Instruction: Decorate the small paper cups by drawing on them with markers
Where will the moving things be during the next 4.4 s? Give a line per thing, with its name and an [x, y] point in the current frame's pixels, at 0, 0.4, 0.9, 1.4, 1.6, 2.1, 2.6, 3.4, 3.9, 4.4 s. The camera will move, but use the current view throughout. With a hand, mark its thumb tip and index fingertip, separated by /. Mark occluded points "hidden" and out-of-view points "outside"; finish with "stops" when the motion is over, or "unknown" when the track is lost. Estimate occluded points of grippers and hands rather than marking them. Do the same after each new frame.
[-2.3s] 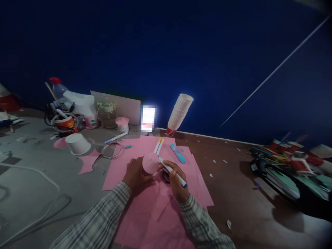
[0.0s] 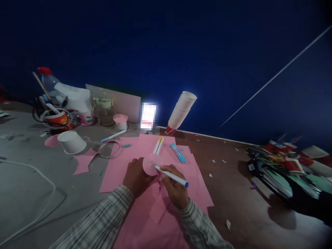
white marker with blue end: [172, 176] [172, 175] [172, 175] [171, 174] [171, 174] [171, 175] [171, 176] [179, 172] [184, 168] [187, 166]
right hand: [163, 173]/[159, 169] [163, 172]/[159, 168] [163, 171]/[159, 168] [162, 171]/[159, 167] [162, 171]/[158, 168] [163, 170]/[160, 167] [161, 172]/[158, 169] [168, 169]/[165, 166] [178, 165]/[172, 162] [182, 161]/[177, 157]

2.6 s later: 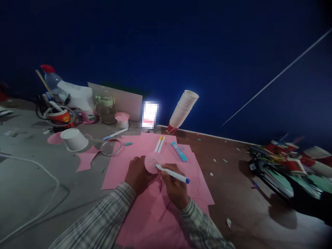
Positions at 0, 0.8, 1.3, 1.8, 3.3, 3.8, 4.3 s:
white marker with blue end: [173, 174] [180, 170] [190, 165] [196, 165] [186, 176] [183, 176] [180, 182]
left hand: [153, 171]/[151, 164] [155, 171]/[152, 164] [152, 171]/[153, 162] [151, 172]/[153, 160] [157, 189]/[166, 170] [157, 185]/[166, 173] [151, 186]/[160, 179]
right hand: [163, 170]/[159, 167] [170, 167]/[166, 164] [180, 163]/[173, 160] [183, 159]/[178, 155] [177, 176]/[170, 178] [174, 178]/[167, 180] [170, 187]/[162, 188]

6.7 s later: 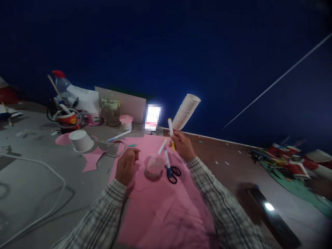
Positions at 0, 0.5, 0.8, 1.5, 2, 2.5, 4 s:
white marker with yellow end: [172, 133] [156, 172] [152, 167] [156, 165] [157, 166] [126, 144] [196, 162]
bright yellow marker cap: [174, 147] [169, 190] [161, 188] [159, 188] [156, 192] [154, 196] [173, 152]
left hand: [133, 150]/[140, 152] [154, 167]/[155, 170] [151, 165]/[151, 171] [154, 171]/[156, 183] [154, 174]/[158, 187] [125, 145]/[127, 155] [144, 160]/[146, 155]
right hand: [171, 136]/[168, 138] [159, 173]/[153, 182] [157, 182]/[148, 198] [159, 185]/[150, 200] [158, 187]/[148, 204] [157, 199]/[143, 216] [201, 161]/[196, 166]

